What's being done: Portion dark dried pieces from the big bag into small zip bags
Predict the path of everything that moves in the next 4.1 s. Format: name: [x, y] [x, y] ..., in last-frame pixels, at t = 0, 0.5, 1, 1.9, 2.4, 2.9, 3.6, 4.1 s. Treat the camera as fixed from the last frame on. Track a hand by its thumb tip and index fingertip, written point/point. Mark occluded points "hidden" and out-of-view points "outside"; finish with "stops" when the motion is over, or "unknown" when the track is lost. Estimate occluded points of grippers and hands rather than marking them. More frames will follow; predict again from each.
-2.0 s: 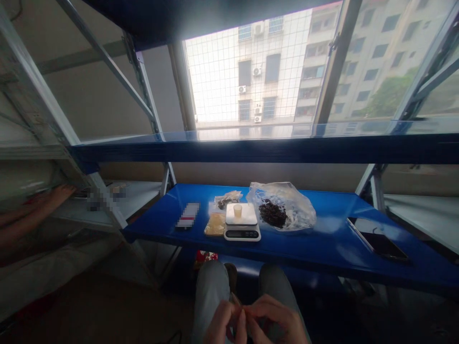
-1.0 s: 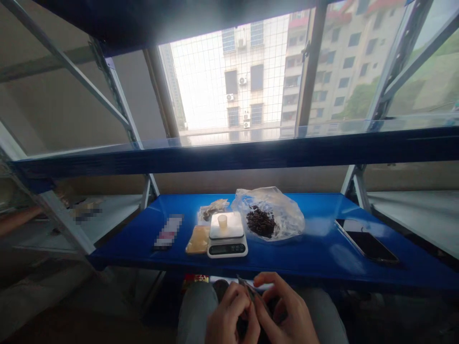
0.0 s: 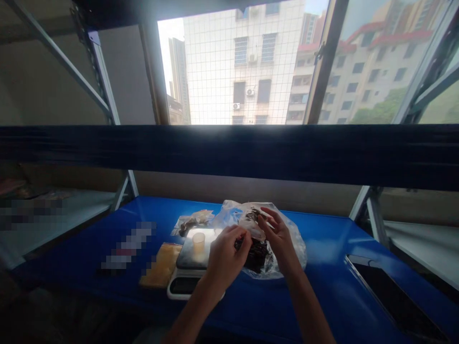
small clear zip bag: [251, 219] [256, 219] [252, 225] [258, 225] [255, 225] [257, 226] [257, 224] [236, 224]
left hand: [246, 232]/[251, 241] [246, 214]/[245, 207] [245, 215]/[247, 217] [247, 215]/[250, 217] [247, 215]/[250, 217] [249, 214]/[250, 216] [250, 219]/[252, 215] [241, 212]/[245, 233]
right hand: [258, 216]/[260, 210] [262, 222]/[264, 211] [266, 219]/[262, 217] [270, 219]/[265, 218] [265, 221]/[261, 220] [268, 220]/[264, 219] [268, 218]/[266, 217] [282, 218]/[280, 217]

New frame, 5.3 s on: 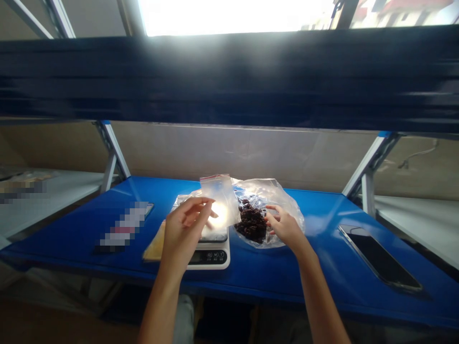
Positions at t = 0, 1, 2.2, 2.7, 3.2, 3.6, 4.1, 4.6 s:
small clear zip bag: [219, 200] [221, 205] [243, 231] [246, 238] [245, 227] [248, 228] [249, 226] [249, 231]
left hand: [214, 203]/[213, 203] [216, 206]/[215, 206] [233, 213]/[234, 216] [227, 217]/[233, 226] [234, 216]/[236, 218] [234, 216]/[238, 221] [239, 218]/[240, 222] [241, 220]/[241, 224]
right hand: [267, 214]/[264, 207] [263, 212]/[260, 212] [258, 211]/[256, 217] [259, 212]/[256, 222] [257, 212]/[255, 219] [247, 219]/[242, 222] [251, 217]/[249, 221] [248, 226]/[246, 229]

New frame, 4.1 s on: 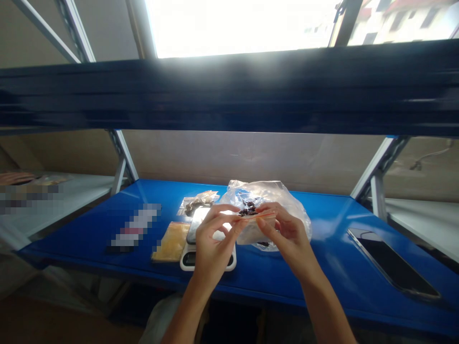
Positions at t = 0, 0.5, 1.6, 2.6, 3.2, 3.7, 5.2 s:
small clear zip bag: [255, 227] [255, 233] [251, 232] [248, 247] [249, 255] [163, 227] hidden
left hand: [245, 220]/[246, 223] [247, 221]/[247, 225] [245, 225]/[252, 221] [246, 229]/[238, 242] [242, 240]/[246, 243] [165, 218]/[166, 209] unknown
right hand: [257, 219]/[254, 222] [254, 228]/[252, 230] [261, 223]/[260, 229] [252, 229]/[254, 236] [259, 245]/[264, 250] [270, 252]/[259, 222] [302, 217]/[292, 216]

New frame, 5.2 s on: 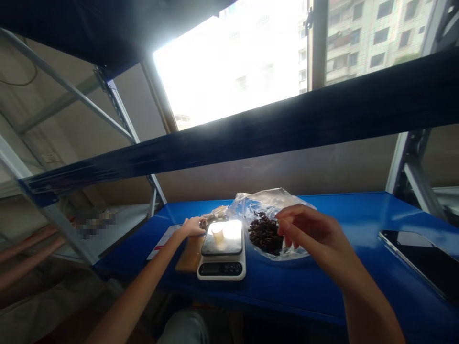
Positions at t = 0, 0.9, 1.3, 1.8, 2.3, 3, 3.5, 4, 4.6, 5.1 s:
small clear zip bag of dark dried pieces: hidden [183, 203] [254, 288] [239, 256] [248, 226] [250, 235] [246, 239] [244, 253] [245, 247] [243, 245]
right hand: [278, 221]/[275, 221] [273, 246]/[265, 253] [272, 302]/[253, 234] [255, 271]/[258, 273] [259, 231]/[265, 237] [257, 247]/[258, 248] [247, 264]/[251, 265] [240, 261]/[243, 266] [244, 256]/[246, 259] [243, 246]/[243, 254]

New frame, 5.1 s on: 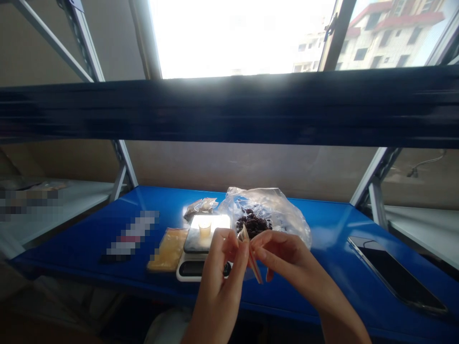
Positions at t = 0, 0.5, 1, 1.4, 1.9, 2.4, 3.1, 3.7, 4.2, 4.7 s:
small clear zip bag of dark dried pieces: [248, 248] [251, 248] [247, 242] [236, 250] [233, 262] [204, 263] [214, 280] [239, 255] [247, 241] [246, 232]
left hand: [247, 239]/[242, 253] [247, 247]/[240, 257] [246, 248]/[239, 258] [233, 249]/[218, 268] [223, 259]/[216, 273] [201, 247]/[185, 272] [212, 250]/[201, 272] [233, 250]/[215, 256] [248, 238]/[233, 244] [236, 231]/[228, 213]
right hand: [251, 250]/[247, 258] [254, 263]/[249, 249] [256, 258]/[248, 251] [241, 273]/[236, 264] [237, 278]/[230, 269] [204, 281]/[195, 272] [212, 306]/[218, 241] [240, 271]/[236, 247] [250, 255]/[245, 251] [252, 235]/[250, 236]

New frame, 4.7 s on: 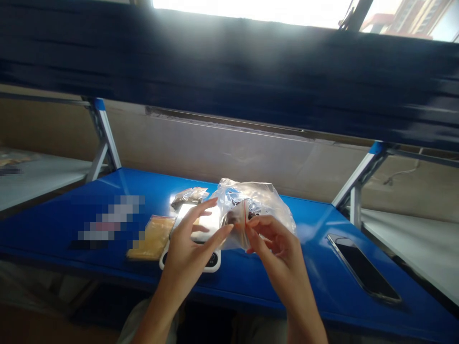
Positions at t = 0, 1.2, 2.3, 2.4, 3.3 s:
small clear zip bag of dark dried pieces: [237, 226] [234, 237] [231, 257] [229, 258] [230, 266]
left hand: [228, 223]/[219, 205] [218, 224]/[209, 213] [230, 233]/[223, 255] [227, 233]/[222, 252] [233, 242]/[226, 269]
right hand: [245, 229]/[242, 229] [244, 240]/[243, 237] [227, 258]/[243, 246] [224, 264]/[240, 252] [218, 281]/[230, 275]

